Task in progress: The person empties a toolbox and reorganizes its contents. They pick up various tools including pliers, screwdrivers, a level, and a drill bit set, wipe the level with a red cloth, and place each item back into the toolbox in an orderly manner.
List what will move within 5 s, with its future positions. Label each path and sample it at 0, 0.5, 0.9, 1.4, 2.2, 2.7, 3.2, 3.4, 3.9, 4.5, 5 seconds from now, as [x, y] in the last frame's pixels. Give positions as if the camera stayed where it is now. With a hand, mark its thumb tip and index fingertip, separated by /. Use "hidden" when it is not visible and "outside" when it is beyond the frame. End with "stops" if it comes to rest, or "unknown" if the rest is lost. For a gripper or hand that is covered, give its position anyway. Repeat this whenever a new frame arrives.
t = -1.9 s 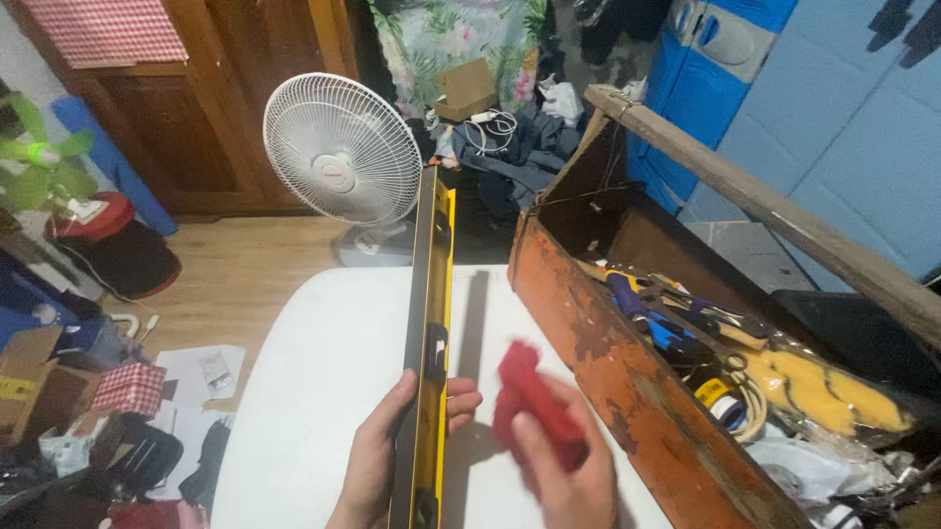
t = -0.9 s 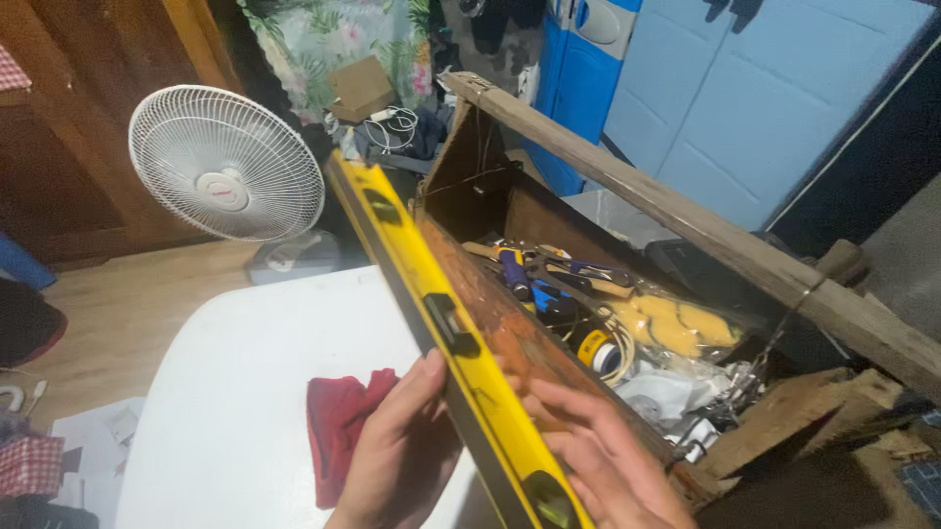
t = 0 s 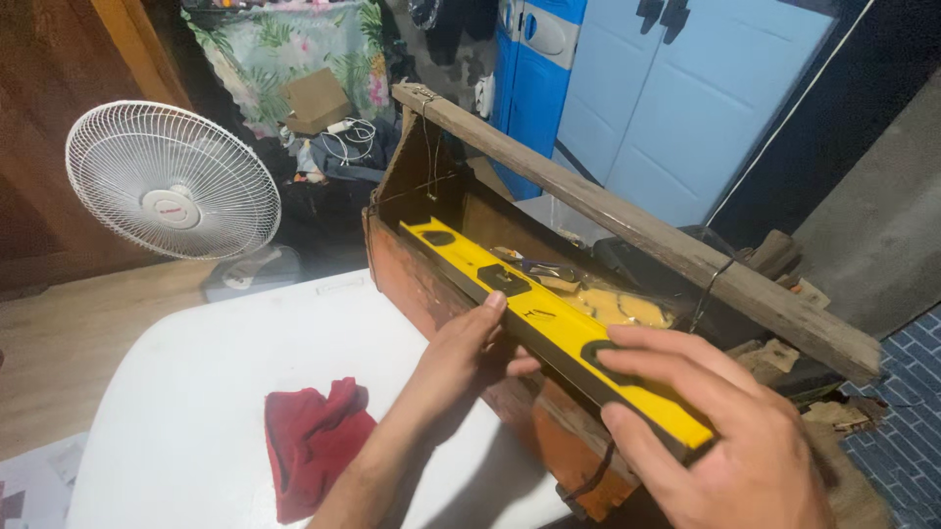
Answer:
yellow spirit level: [509, 289] [520, 285] [525, 275] [536, 272] [544, 271] stops
yellow screwdriver bit set case: hidden hidden hidden hidden hidden hidden hidden hidden hidden [626, 181] [594, 215]
left hand: [493, 295]/[536, 314] [523, 333]/[533, 286] [526, 320]/[542, 291] [547, 305]/[574, 271] [562, 319]/[575, 267] [645, 340]/[678, 279] [649, 302]/[699, 238] [696, 277]/[734, 209] [760, 155]/[753, 120] [672, 145]/[657, 141] [581, 209]/[578, 211]
right hand: [619, 418]/[614, 367] [590, 355]/[588, 316] [583, 354]/[587, 306] [526, 394]/[533, 370] [527, 412]/[530, 380] [681, 391]/[672, 345] [704, 296]/[695, 264] [722, 279]/[717, 237] [765, 149]/[749, 129] [662, 187]/[651, 169] [589, 230]/[590, 214]

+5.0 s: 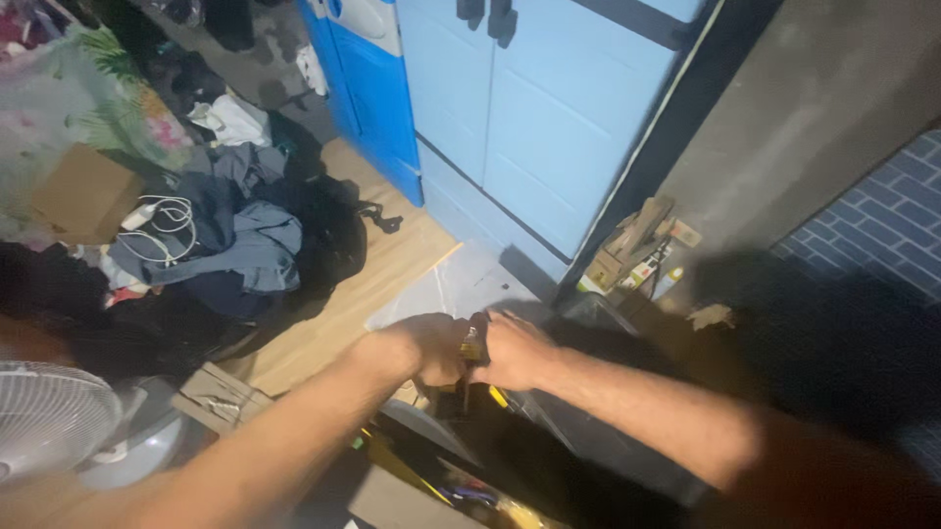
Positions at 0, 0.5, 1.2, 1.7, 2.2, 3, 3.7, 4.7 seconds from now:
yellow screwdriver bit set case: [470, 367] [458, 373] [446, 369] [455, 374] [455, 333] outside outside outside
left hand: [451, 375]/[449, 361] [437, 363]/[440, 355] [455, 363]/[455, 357] [441, 361]/[438, 355] [440, 343]/[438, 329] outside outside outside
right hand: [471, 379]/[466, 343] [448, 362]/[473, 323] [431, 367]/[450, 340] [438, 357]/[460, 334] [433, 299]/[463, 278] outside/[152, 466] outside outside

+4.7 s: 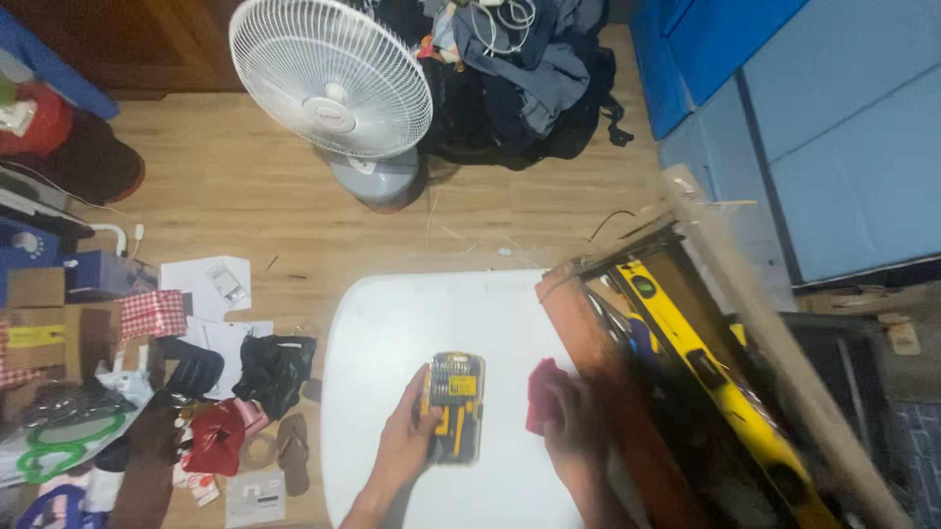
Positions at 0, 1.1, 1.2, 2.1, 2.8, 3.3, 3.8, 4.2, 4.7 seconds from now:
red cloth: [545, 397] [565, 406] [568, 408] [584, 417] stops
yellow screwdriver bit set case: [454, 408] [465, 429] [468, 432] [471, 437] [475, 440] [475, 459] [466, 464] [476, 452] [478, 451]
left hand: [437, 411]/[423, 368] [449, 428]/[432, 381] [453, 431]/[436, 383] [451, 440]/[437, 394] [451, 439]/[446, 400] [444, 477]/[435, 445] [482, 476]/[429, 432] [494, 485]/[446, 430] [488, 486]/[450, 434]
right hand: [550, 406]/[547, 381] [571, 432]/[569, 397] [575, 438]/[576, 399] [504, 439]/[500, 410] [499, 448]/[499, 414] [495, 455]/[484, 429] [493, 466]/[494, 431] [492, 466]/[500, 421] [498, 463]/[508, 419]

